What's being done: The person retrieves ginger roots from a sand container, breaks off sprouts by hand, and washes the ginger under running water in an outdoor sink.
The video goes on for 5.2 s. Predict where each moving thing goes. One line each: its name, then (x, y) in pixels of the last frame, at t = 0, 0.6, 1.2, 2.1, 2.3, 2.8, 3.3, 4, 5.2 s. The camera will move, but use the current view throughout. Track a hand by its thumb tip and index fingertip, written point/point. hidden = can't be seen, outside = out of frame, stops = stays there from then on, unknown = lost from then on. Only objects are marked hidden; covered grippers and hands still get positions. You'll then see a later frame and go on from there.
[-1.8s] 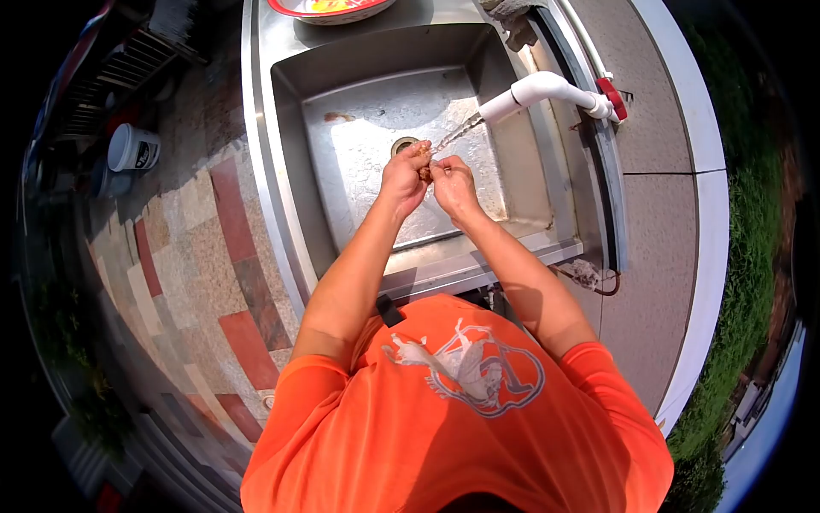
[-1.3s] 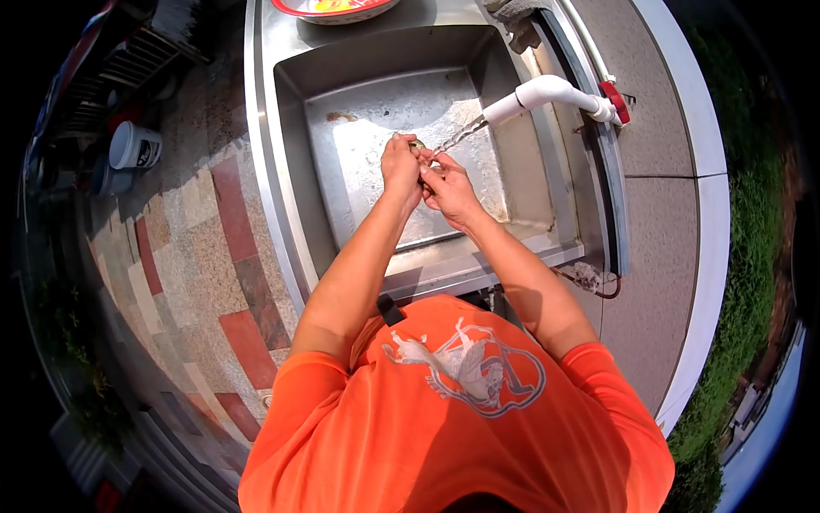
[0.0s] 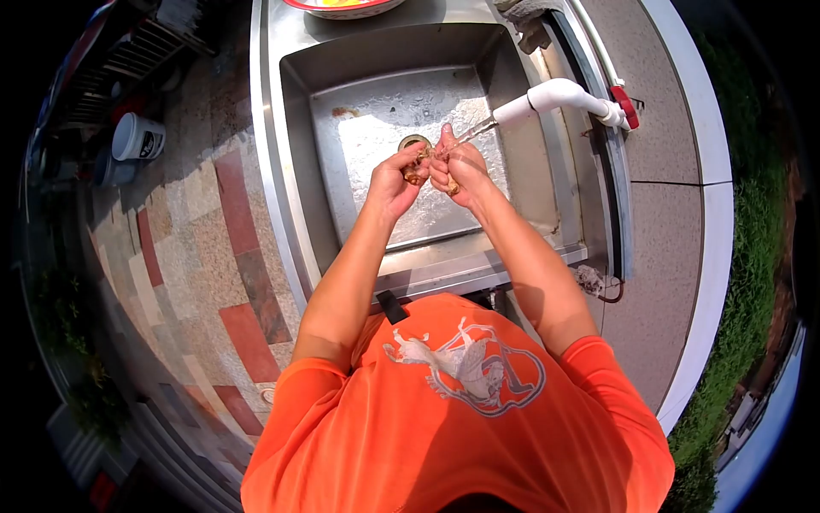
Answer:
knobby ginger piece: (415, 169) (423, 172) stops
left hand: (410, 146)/(422, 147) (422, 153)/(436, 151) (424, 151)/(438, 159) (435, 153)/(440, 166) (433, 150)/(439, 163) (429, 149)/(432, 161) (427, 146)/(430, 160) (426, 145)/(440, 158) (425, 143)/(431, 158)
right hand: (439, 137)/(433, 151) (436, 158)/(439, 160) (435, 164)/(440, 171) (439, 169)/(439, 173) (433, 169)/(433, 175) (430, 172)/(431, 176) (427, 170)/(431, 176) (434, 161)/(439, 171) (436, 140)/(430, 159)

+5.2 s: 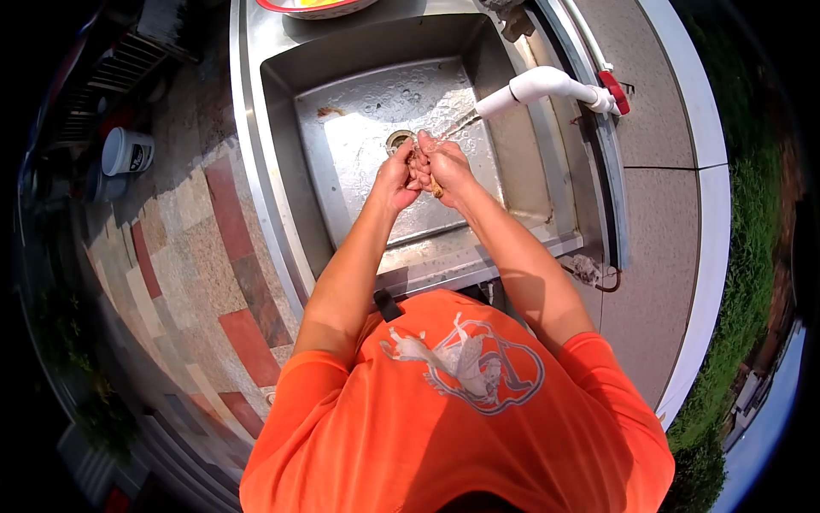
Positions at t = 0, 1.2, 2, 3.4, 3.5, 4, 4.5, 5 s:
knobby ginger piece: (414, 167) (416, 168) (418, 162) (414, 158) (417, 159) (417, 155) (410, 154) (399, 157)
knobby ginger piece: (436, 187) (437, 153) hidden hidden hidden hidden hidden hidden
left hand: (410, 139)/(418, 154) (414, 143)/(420, 151) (410, 142)/(425, 146) (407, 144)/(419, 141) (409, 146)/(421, 144) (418, 161)/(422, 148) (415, 162)/(413, 147) (421, 154)/(413, 144)
right hand: (421, 136)/(416, 156) (421, 158)/(429, 154) (427, 152)/(429, 153) (427, 162)/(429, 164) (427, 166)/(432, 166) (429, 150)/(433, 156) (425, 152)/(426, 166) (429, 151)/(431, 159)

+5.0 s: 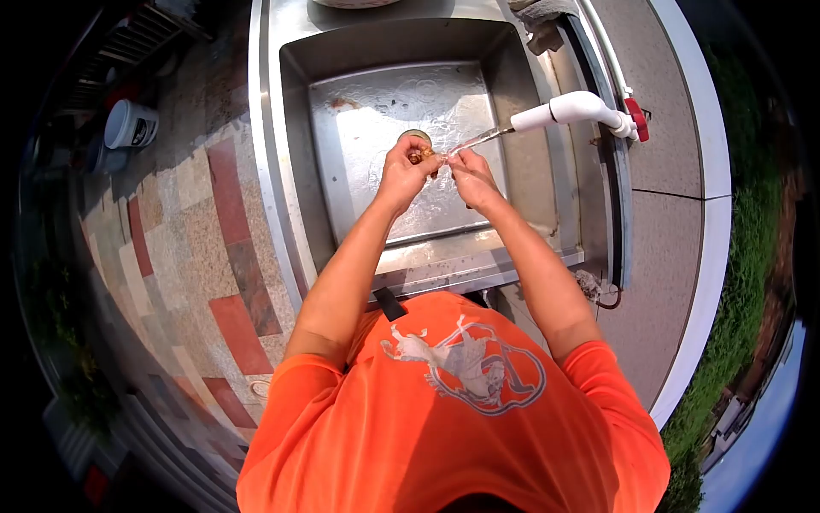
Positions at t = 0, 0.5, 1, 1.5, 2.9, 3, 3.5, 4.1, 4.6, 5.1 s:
knobby ginger piece: (419, 158) (434, 157) (434, 156) (429, 165) (415, 163) (420, 167) (422, 164) (428, 169) stops
knobby ginger piece: hidden (461, 211) (463, 209) (460, 183) (452, 176) (453, 179) (449, 167) (451, 178) (453, 176) hidden
left hand: (442, 157)/(434, 147) (426, 138)/(431, 155) (433, 135)/(437, 147) (428, 146)/(434, 147) (421, 146)/(428, 147) (424, 147)/(429, 143) (422, 141)/(433, 144) (436, 148)/(444, 145) (430, 142)/(443, 152) (450, 167)/(452, 170)
right hand: (448, 155)/(448, 163) (445, 159)/(440, 175) (440, 154)/(437, 173) (449, 135)/(443, 142) (446, 150)/(437, 150) (445, 146)/(437, 150) (441, 134)/(438, 132) (443, 144)/(440, 147) (446, 139)/(443, 141) (443, 131)/(439, 131)

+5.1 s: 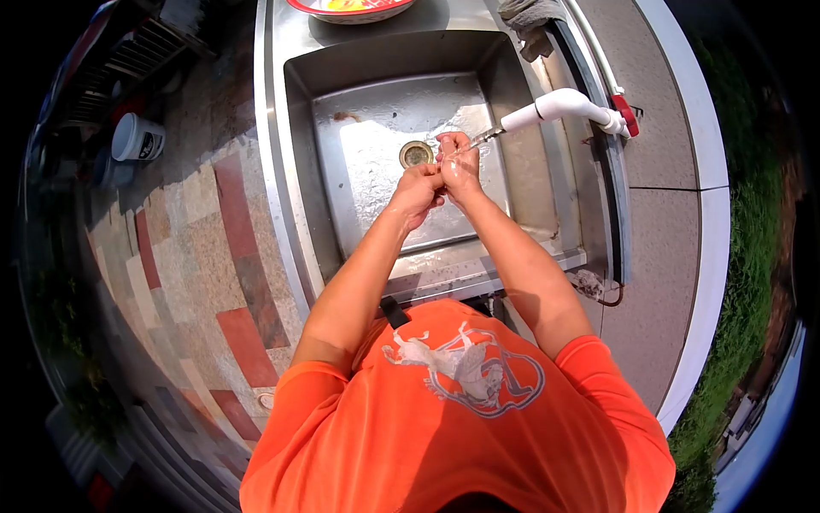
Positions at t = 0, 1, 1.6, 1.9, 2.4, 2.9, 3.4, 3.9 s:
knobby ginger piece: (433, 176) (435, 170) (445, 169) (437, 169) (419, 169) (441, 164) stops
knobby ginger piece: hidden hidden hidden hidden (458, 169) (540, 148) (641, 131) (632, 104)
red faucet valve handle: (625, 115) (625, 115) (625, 115) (625, 115) (625, 115) (625, 115) (622, 107) (611, 96)
left hand: (449, 173)/(450, 176) (433, 151)/(439, 159) (440, 155)/(446, 157) (433, 148)/(438, 144) (411, 143)/(426, 150) (434, 142)/(445, 155) (436, 141)/(442, 153) (427, 137)/(442, 154)
right hand: (441, 138)/(437, 139) (457, 134)/(449, 155) (453, 158)/(452, 162) (441, 158)/(436, 169) (458, 152)/(444, 148) (454, 165)/(459, 175) (626, 124)/(628, 127) (624, 103)/(627, 110)

